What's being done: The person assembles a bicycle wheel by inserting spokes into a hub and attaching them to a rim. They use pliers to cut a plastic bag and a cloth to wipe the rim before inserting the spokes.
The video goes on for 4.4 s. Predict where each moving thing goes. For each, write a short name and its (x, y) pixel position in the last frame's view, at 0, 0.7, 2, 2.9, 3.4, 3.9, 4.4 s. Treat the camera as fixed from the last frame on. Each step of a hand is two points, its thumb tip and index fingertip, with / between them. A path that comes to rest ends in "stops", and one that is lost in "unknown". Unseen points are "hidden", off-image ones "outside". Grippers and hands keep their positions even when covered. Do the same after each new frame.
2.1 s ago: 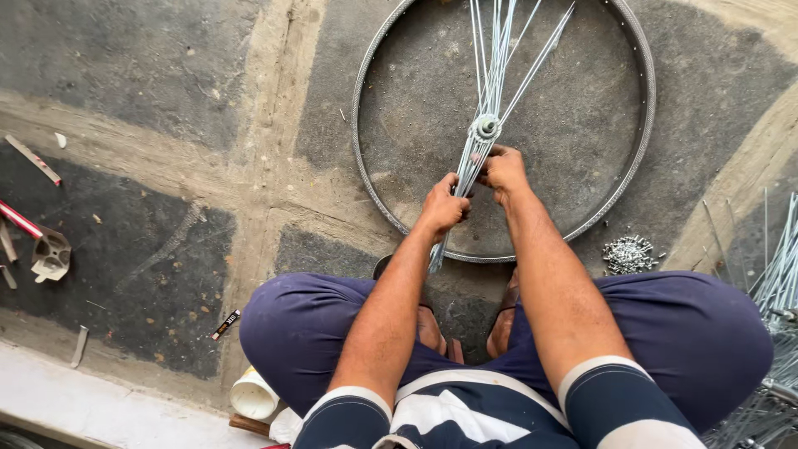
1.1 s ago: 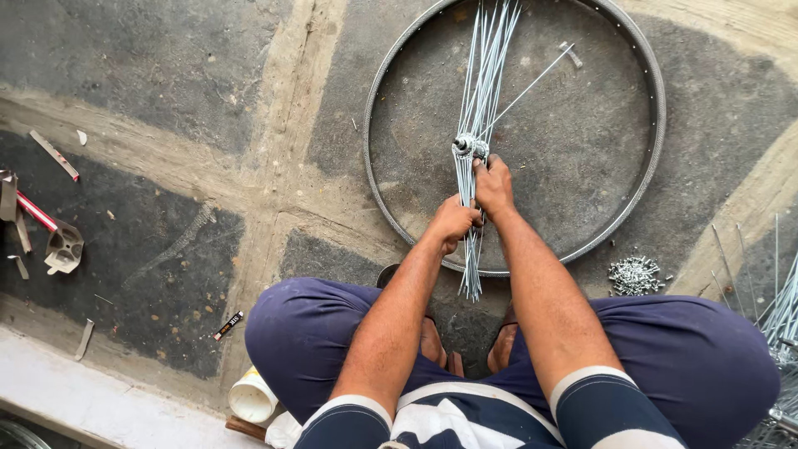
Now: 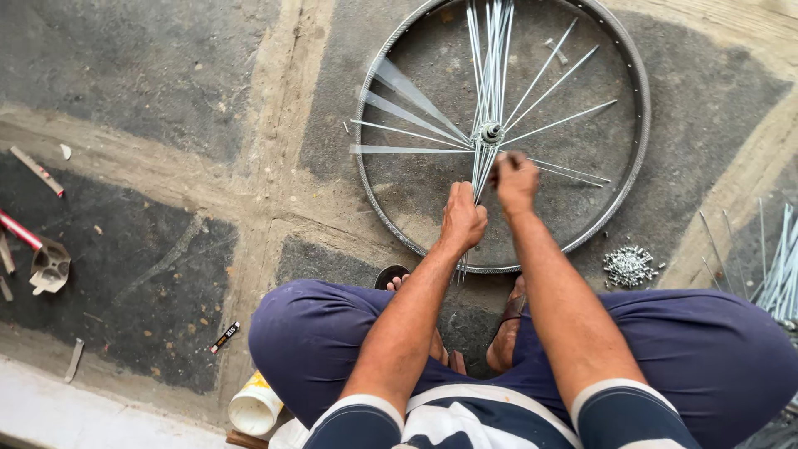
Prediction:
left hand: (476, 205)/(470, 195) (494, 191)/(479, 191) (473, 196)/(473, 182) (473, 193)/(475, 182) (444, 176)/(441, 170) (480, 203)/(477, 208) (495, 214)/(483, 200)
right hand: (487, 156)/(486, 161) (493, 155)/(495, 151) (478, 172)/(480, 158) (495, 167)/(507, 156) (468, 178)/(475, 165) (485, 162)/(483, 159) (594, 200)/(618, 201)

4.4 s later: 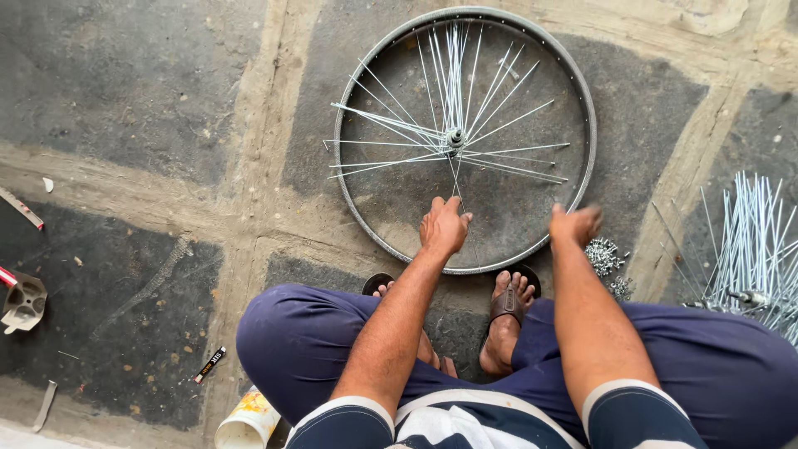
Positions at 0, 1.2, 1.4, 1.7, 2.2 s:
steel bicycle rim: (465, 140) (465, 187) (478, 192) (490, 199) (462, 176)
left hand: (468, 215)/(457, 203) (475, 210)/(458, 185) stops
right hand: (558, 198)/(579, 197) (620, 186)/(602, 203) (630, 193)/(609, 213) (634, 197)/(611, 220) (620, 179)/(608, 208)

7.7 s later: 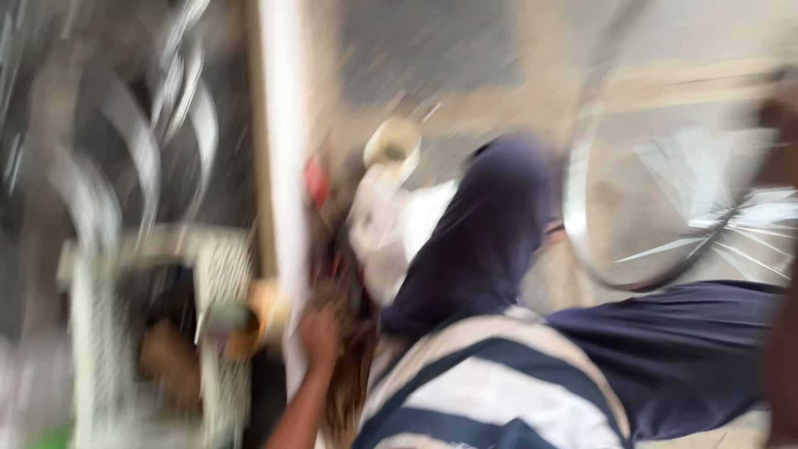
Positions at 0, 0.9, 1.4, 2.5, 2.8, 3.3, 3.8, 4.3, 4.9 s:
steel bicycle rim: (667, 137) (676, 152) outside (705, 85) (703, 54) (652, 64) (678, 55) (676, 67) (660, 65)
brown cloth rag: (349, 362) (784, 190) outside (774, 171) (740, 90) (662, 149) (710, 34) (685, 94) (653, 104)
left hand: (331, 307)/(331, 305) (732, 156)/(723, 116) (774, 120)/outside (671, 19)/outside (716, 9)/outside outside outside outside outside
right hand: (731, 112)/(792, 49) outside outside outside (706, 120)/(793, 75) (696, 140)/(678, 153) (705, 83)/(710, 82) (698, 46)/(670, 73) (674, 95)/(670, 80)

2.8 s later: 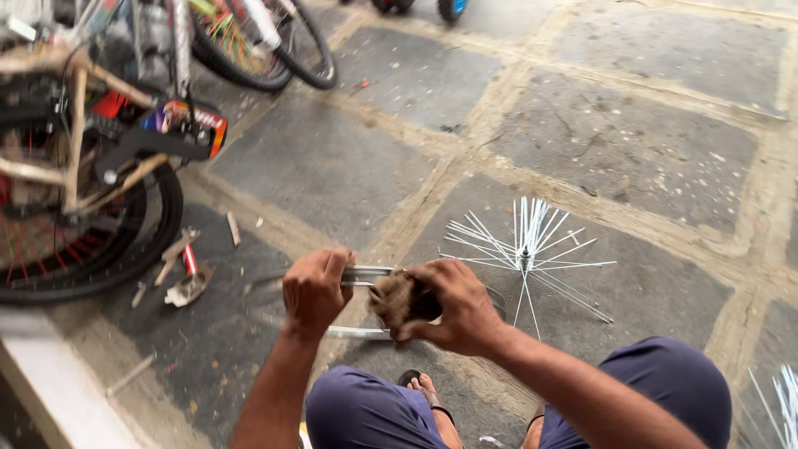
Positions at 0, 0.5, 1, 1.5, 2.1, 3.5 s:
steel bicycle rim: (368, 293) (359, 292) (361, 293) (368, 295) (362, 294) (380, 279)
brown cloth rag: (401, 301) (421, 314) (363, 270) (388, 303) (384, 310) (478, 364)
left hand: (351, 259)/(343, 259) (329, 234)/(321, 228) (354, 243)/(331, 226) (351, 235)/(345, 220) (335, 225)/(329, 219) (354, 212)/(348, 217)
right hand: (406, 329)/(413, 272) (428, 298)/(432, 302) (388, 296)/(392, 284) (363, 285)/(371, 296) (386, 300)/(379, 285) (476, 338)/(463, 335)

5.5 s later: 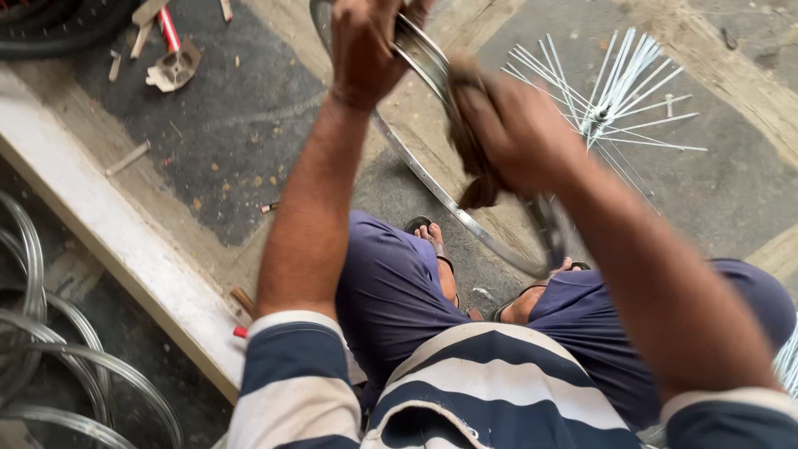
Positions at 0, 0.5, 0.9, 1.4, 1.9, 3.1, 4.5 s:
steel bicycle rim: (436, 131) (454, 146) (407, 123) (428, 140) (410, 153) (425, 141) (419, 125)
brown cloth rag: (471, 143) (511, 157) (503, 223) (518, 259) (503, 282) (504, 251) (530, 219)
left hand: outside (505, 58)/(495, 61) outside outside outside unknown
right hand: (479, 105)/(466, 104) (518, 118)/(523, 126) (505, 180)/(497, 166) (526, 230)/(512, 213) (521, 259)/(510, 225) (523, 240)/(506, 231) (565, 215)/(558, 202)

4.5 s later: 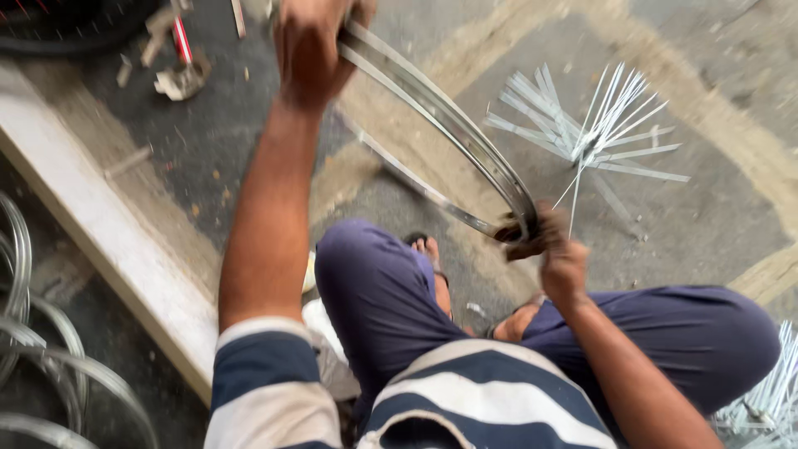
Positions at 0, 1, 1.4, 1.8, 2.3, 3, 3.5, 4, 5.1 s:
steel bicycle rim: (424, 137) (659, 161) (636, 133) (598, 142) (547, 153) (540, 123) (533, 109) (666, 71) (474, 56)
brown cloth rag: (524, 233) outside outside outside outside outside hidden hidden (501, 299)
left hand: (363, 14)/(352, 22) (474, 80)/outside (530, 69)/outside (469, 77)/outside (454, 79)/(471, 4) (355, 69)/outside (365, 67)/(321, 1) (348, 152)/(276, 107) (489, 139)/(465, 131)
right hand: (557, 231)/(550, 218) (729, 105)/(782, 62) (774, 50)/outside (795, 54)/outside (693, 72)/(717, 61) outside unknown

